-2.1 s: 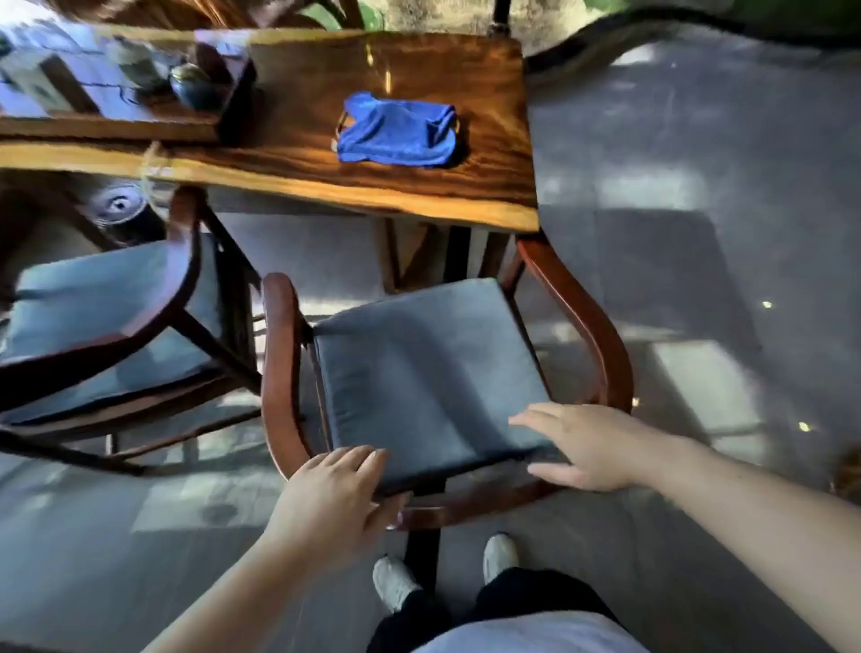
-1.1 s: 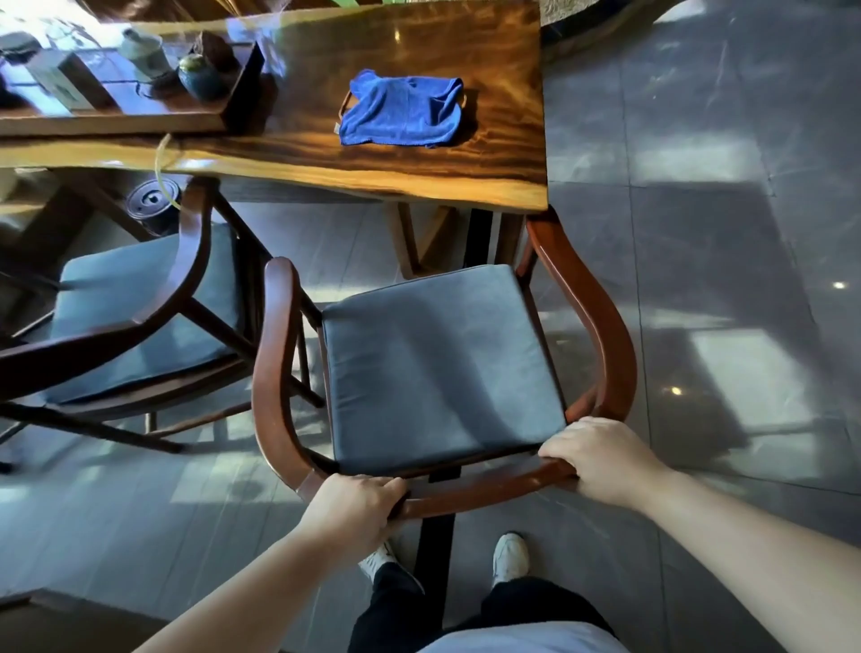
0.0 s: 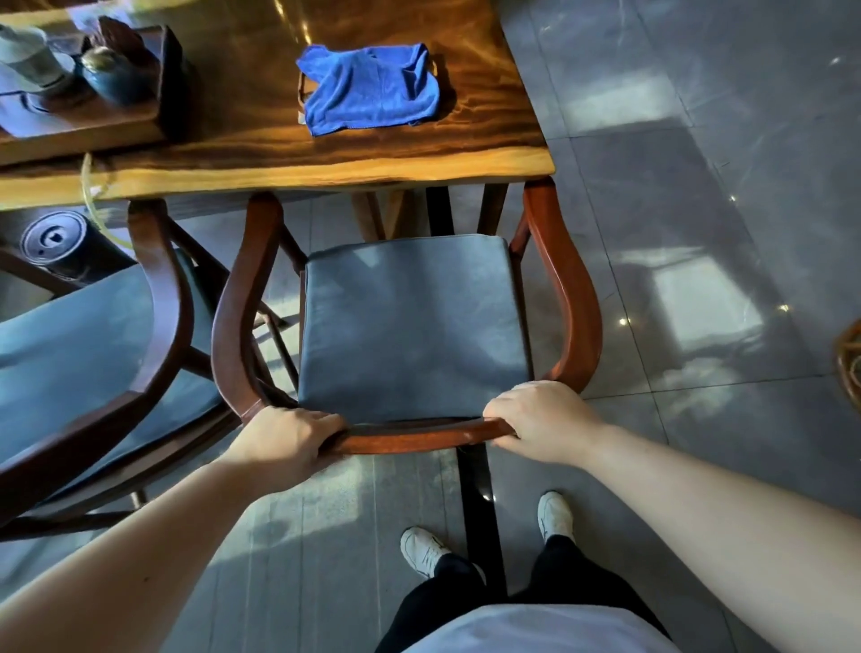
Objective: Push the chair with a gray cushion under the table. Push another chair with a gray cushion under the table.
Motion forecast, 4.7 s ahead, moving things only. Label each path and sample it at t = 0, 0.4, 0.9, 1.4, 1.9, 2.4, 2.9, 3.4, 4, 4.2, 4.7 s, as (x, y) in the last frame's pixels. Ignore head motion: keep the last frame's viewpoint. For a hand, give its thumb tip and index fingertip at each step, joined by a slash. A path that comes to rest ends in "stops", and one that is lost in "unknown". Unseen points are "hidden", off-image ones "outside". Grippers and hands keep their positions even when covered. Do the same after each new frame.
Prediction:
wooden armchair with gray cushion: (413, 327) (408, 324) (411, 326) (419, 314) (420, 314) (405, 307) stops
wooden armchair with gray cushion: (91, 374) (91, 374) (91, 374) (91, 374) (91, 374) (91, 374) (91, 374) (100, 372) (98, 372) (86, 379) (72, 390)
left hand: (343, 451)/(344, 435) (331, 444)/(334, 431) (416, 464)/(400, 449) (454, 441)/(438, 425) (470, 435)/(438, 407) (182, 484)/(142, 436) outside outside outside outside outside
right hand: (491, 438)/(497, 424) (516, 426)/(507, 419) (538, 424)/(538, 415) (569, 384)/(561, 383) (526, 418)/(497, 379) (323, 410)/(271, 361) (72, 484)/(3, 448) (77, 448)/(14, 458) (78, 476)/(36, 468) (19, 507)/(1, 494) outside

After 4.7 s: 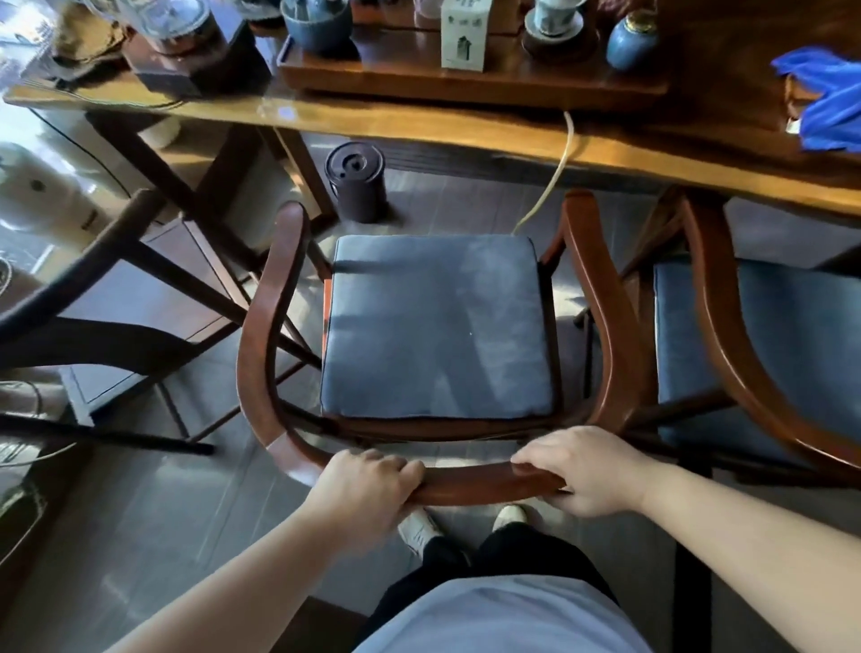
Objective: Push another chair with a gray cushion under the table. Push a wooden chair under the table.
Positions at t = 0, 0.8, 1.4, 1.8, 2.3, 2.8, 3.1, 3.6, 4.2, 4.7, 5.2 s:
wooden armchair with gray cushion: (436, 324) (442, 323) (484, 320) (484, 323) (479, 318) (492, 307) (489, 298) (496, 289) (500, 290) (212, 246) (212, 246)
left hand: (413, 515)/(399, 493) (344, 479)/(352, 461) (375, 450)/(380, 435) (403, 475)/(413, 445) (391, 453)/(390, 429) (434, 437)/(421, 410) (416, 410)/(408, 381) (449, 403)/(443, 377) (430, 410)/(428, 351) (196, 408)/(171, 353) outside
right hand: (541, 498)/(511, 464) (606, 450)/(594, 438) (631, 486)/(622, 470) (562, 507)/(549, 481) (533, 489)/(521, 459) (585, 456)/(562, 422) (549, 439)/(536, 406) (583, 426)/(565, 406) (529, 437)/(516, 369) (331, 361)/(307, 298) (154, 333)/(109, 278)

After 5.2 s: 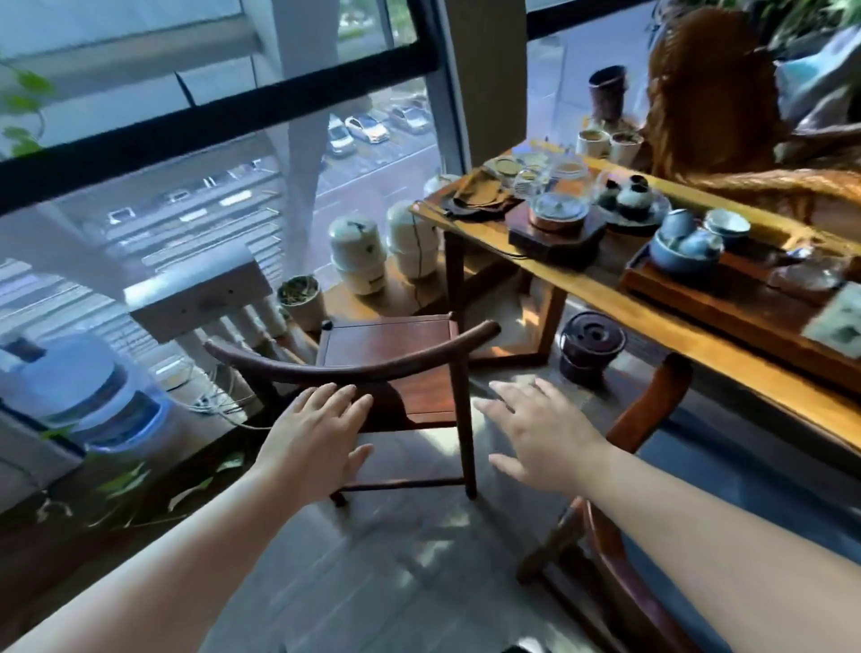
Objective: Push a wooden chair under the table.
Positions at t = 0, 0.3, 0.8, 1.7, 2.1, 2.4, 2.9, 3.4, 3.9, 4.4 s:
wooden chair with bare seat: (386, 370) (390, 368) (393, 373) (399, 383) (412, 392) (410, 391) (439, 396) (461, 403) (487, 396) (503, 405)
left hand: (367, 451)/(357, 406) (337, 414)/(331, 370) (325, 387)/(328, 357) (308, 388)/(317, 381) (298, 396)/(317, 383) (286, 386)/(298, 384) (291, 350)/(307, 352) (321, 336)/(338, 343) (365, 341)/(374, 344) (385, 337)/(394, 344)
right hand: (498, 470)/(488, 406) (451, 399)/(439, 352) (414, 372)/(414, 356) (403, 395)/(406, 391) (401, 414)/(400, 413) (394, 414)/(391, 408) (362, 421)/(366, 417) (367, 416)/(377, 414) (430, 414)/(437, 412) (439, 417)/(446, 417)

